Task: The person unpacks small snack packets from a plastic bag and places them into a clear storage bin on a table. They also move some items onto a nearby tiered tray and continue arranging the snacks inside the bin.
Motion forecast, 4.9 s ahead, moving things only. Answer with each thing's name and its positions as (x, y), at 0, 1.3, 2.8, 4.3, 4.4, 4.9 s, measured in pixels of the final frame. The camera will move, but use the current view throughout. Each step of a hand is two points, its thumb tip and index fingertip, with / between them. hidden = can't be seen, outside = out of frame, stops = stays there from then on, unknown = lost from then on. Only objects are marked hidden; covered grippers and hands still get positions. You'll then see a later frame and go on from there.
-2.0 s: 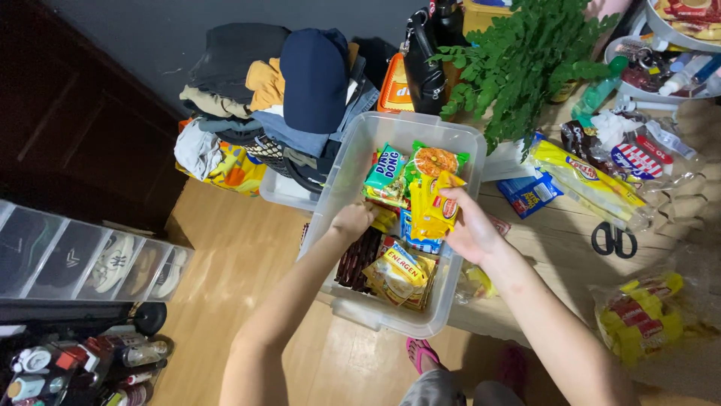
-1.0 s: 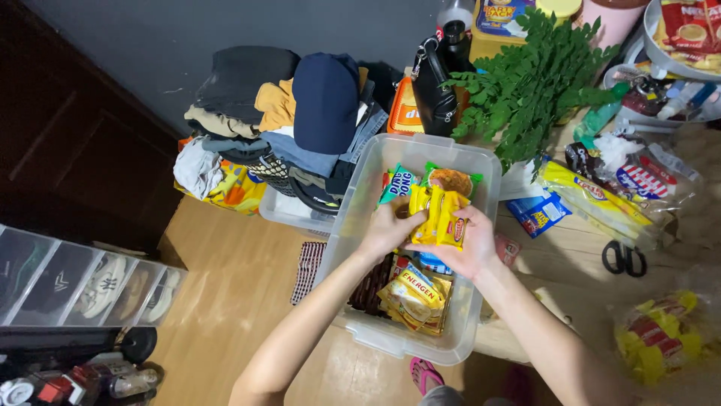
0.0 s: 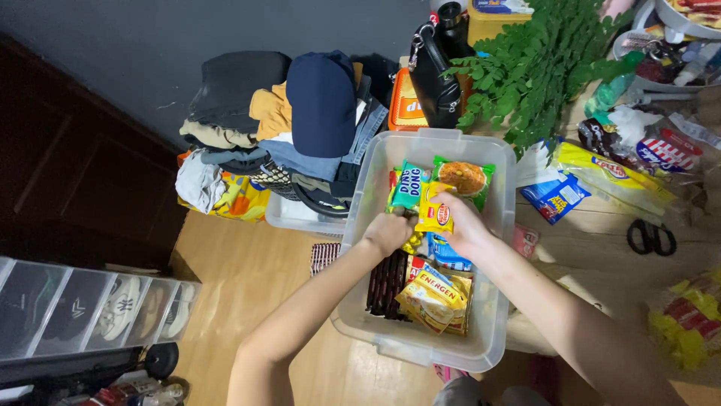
bunch of small yellow biscuit packets: (426, 217) (417, 227) (397, 235) (388, 243) stops
clear and yellow plastic snack bag: (689, 319) (689, 319) (689, 319) (689, 319) (689, 319) (703, 332)
left hand: (400, 230)/(403, 226) (391, 229)/(393, 231) (384, 230)/(382, 229) (392, 264)/(388, 265) (420, 252)/(411, 256) (638, 304)/(616, 286)
right hand: (434, 198)/(429, 192) (439, 235)/(426, 205) (393, 256)/(390, 237) (520, 194)/(515, 190) (552, 190)/(547, 183) (700, 288)/(699, 289)

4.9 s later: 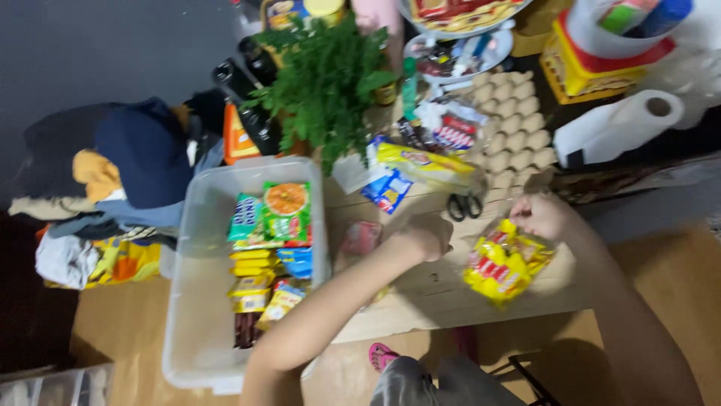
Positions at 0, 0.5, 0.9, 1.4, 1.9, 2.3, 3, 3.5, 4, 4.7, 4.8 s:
clear and yellow plastic snack bag: (509, 257) (499, 249) (457, 223) (445, 213) (446, 221) (446, 226) (461, 203) (453, 154) (471, 162) stops
stack of yellow Eggnog cookie packets: (513, 254) (498, 245) (454, 220) (443, 210) (444, 213) (434, 219) (423, 207) (367, 212) (457, 244) (485, 228) (487, 227)
bunch of yellow Eggnog cookie packets: (495, 276) (497, 265) (462, 238) (445, 236) (441, 251) (447, 255) (466, 253) (428, 252) (458, 262) stops
left hand: (453, 249)/(440, 239) (471, 221)/(469, 217) (419, 198)/(426, 186) (445, 221)/(418, 205) (438, 240)/(418, 198) (453, 232)/(404, 201) (431, 224)/(407, 206) (381, 224)/(361, 216) (447, 265)/(444, 224) (467, 247)/(458, 241) (484, 238)/(469, 236)
right hand: (508, 222)/(510, 222) (501, 221)/(498, 195) (460, 237)/(469, 231) (453, 244)/(459, 236) (450, 248)/(473, 193) (444, 249)/(464, 197) (479, 180)/(477, 176) (498, 139)/(500, 134) (457, 260)/(440, 208) (484, 234)/(497, 199) (490, 232)/(493, 215)

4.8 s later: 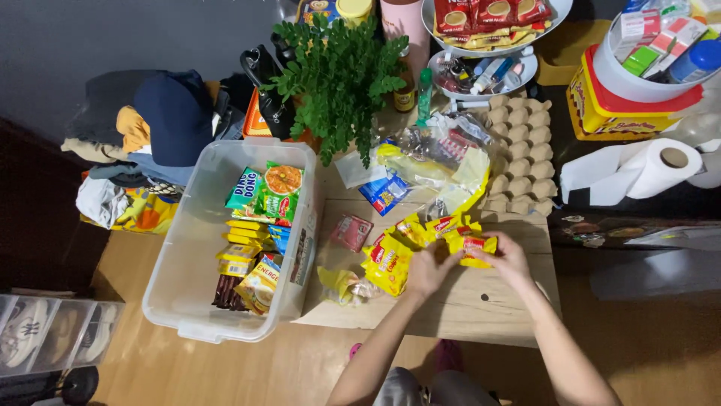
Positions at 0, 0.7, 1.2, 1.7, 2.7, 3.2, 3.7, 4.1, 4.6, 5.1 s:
stack of yellow Eggnog cookie packets: (471, 248) (476, 269) (462, 262) (460, 257) (471, 273) (466, 265) (451, 241) (465, 248) (468, 257) (416, 214)
left hand: (462, 257)/(448, 253) (458, 270)/(449, 270) (459, 265)/(449, 259) (447, 259)/(438, 249) (454, 248)/(458, 243) (444, 261)/(451, 230) (445, 241)/(422, 233) (468, 261)/(428, 226) (469, 267)/(463, 246) (402, 241)/(365, 204)
right hand: (476, 254)/(484, 238) (484, 262)/(482, 257) (471, 259)/(472, 246) (467, 246)/(463, 239) (474, 267)/(472, 254) (473, 257)/(471, 244) (449, 234)/(463, 216) (470, 251)/(477, 230) (476, 261)/(479, 239) (437, 225)/(433, 195)

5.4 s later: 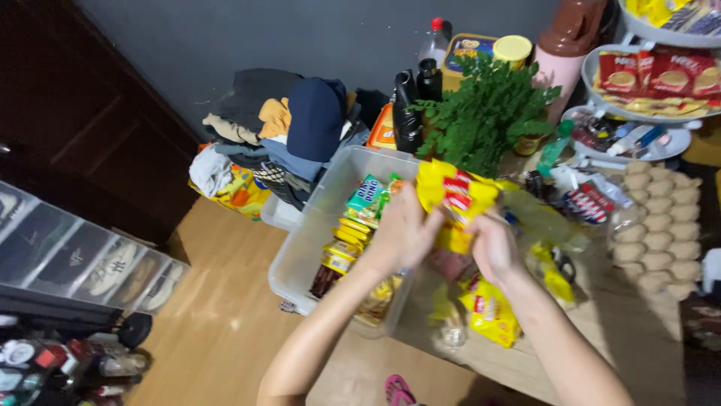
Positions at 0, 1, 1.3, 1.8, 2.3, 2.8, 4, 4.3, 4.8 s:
stack of yellow Eggnog cookie packets: (455, 201) (397, 191) (398, 194) (395, 197) (385, 213) (353, 257) (346, 268) (345, 266) (345, 277)
left hand: (443, 208)/(422, 193) (392, 259)/(406, 251) (400, 277)/(403, 261) (366, 244)/(373, 229) (370, 216)/(366, 222) (371, 216)/(374, 220) (348, 259)/(356, 245) (351, 259)/(354, 242) (343, 264)/(361, 252)
right hand: (473, 226)/(465, 201) (413, 195)/(399, 187) (413, 197)/(399, 191) (412, 200)/(398, 195) (400, 215)/(392, 210) (360, 260)/(362, 257) (350, 259)/(360, 267) (365, 267)/(374, 253) (370, 272)/(367, 271)

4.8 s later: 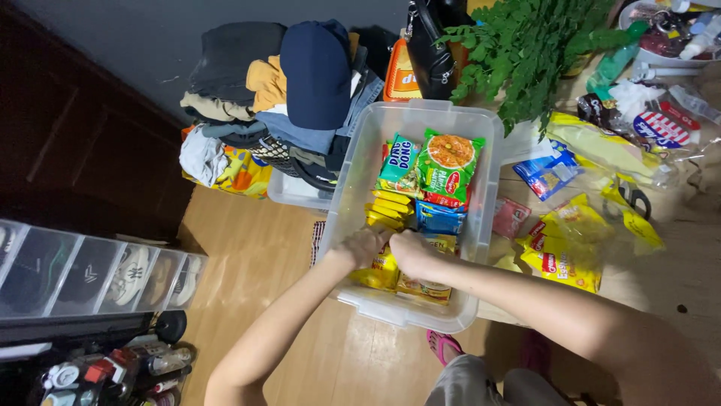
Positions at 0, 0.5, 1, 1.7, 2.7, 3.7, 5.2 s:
clear plastic storage bin: (411, 214) (411, 214) (411, 214) (411, 214) (411, 214) (396, 245) (468, 235)
bunch of small yellow biscuit packets: (389, 209) (389, 209) (389, 209) (389, 209) (389, 209) (390, 225) (462, 212)
stack of yellow Eggnog cookie packets: (379, 268) (377, 264) (377, 270) (377, 270) (377, 270) (349, 263) (405, 213)
bunch of yellow Eggnog cookie packets: (562, 256) (562, 256) (562, 256) (710, 279) outside (685, 245) (665, 263)
crumpled clear and yellow wrapper: (517, 283) (517, 283) (517, 283) (517, 283) (530, 219) (554, 201) hidden
left hand: (372, 253)/(389, 236) (381, 261)/(391, 234) (517, 262)/(537, 242) (556, 256)/(556, 216) (555, 224)/(554, 196) (470, 247)/(478, 221) (607, 319)/(590, 276)
right hand: (405, 257)/(400, 255) (422, 226)/(410, 215) (576, 306)/(566, 301) (595, 262)/(598, 223) (619, 231)/(647, 234) (599, 252)/(647, 217) (612, 259)/(629, 239)

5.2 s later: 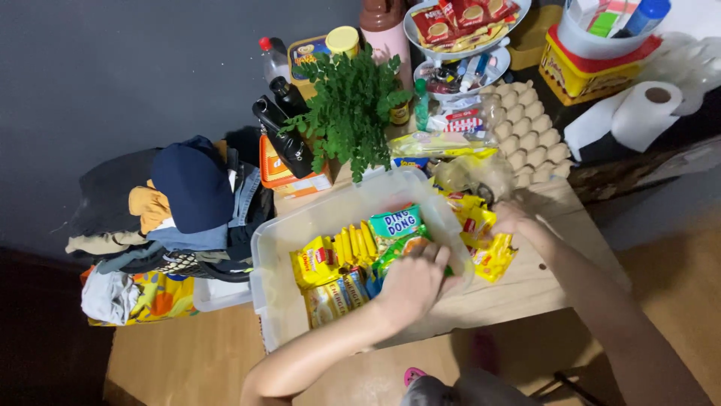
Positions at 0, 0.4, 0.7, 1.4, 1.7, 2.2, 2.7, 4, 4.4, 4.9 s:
stack of yellow Eggnog cookie packets: (315, 263) (311, 262) (311, 262) (311, 262) (311, 262) (311, 262) (311, 262) (311, 262) (311, 262) (297, 254)
bunch of yellow Eggnog cookie packets: (478, 226) (505, 171) (475, 161) (432, 168) (419, 166) (373, 192) (334, 211) (327, 207) (306, 217) (337, 216)
single yellow Eggnog cookie packet: (493, 259) (493, 259) (493, 259) (511, 231) (461, 177) (370, 194) (333, 212) (317, 212) (294, 221) (327, 220)
single yellow Eggnog cookie packet: hidden (468, 215) (468, 215) (468, 215) (468, 215) (468, 215) (457, 214) (325, 206) (308, 214) (330, 210)
left hand: (459, 281)/(439, 254) (490, 192)/(456, 165) (468, 160)/(457, 153) (423, 166)/(420, 162) (412, 170)/(411, 162) (366, 196)/(364, 179) (330, 213)/(331, 205) (300, 211)/(313, 202) (284, 219)/(282, 203) (299, 236)/(308, 219)
right hand: (488, 239)/(495, 220) (507, 183)/(503, 170) (500, 174)/(490, 151) (515, 235)/(515, 213) (470, 181)/(462, 162) (474, 155)/(462, 156) (458, 209)/(468, 200) (332, 209)/(331, 194) (314, 211)/(313, 204) (342, 209)/(332, 208)

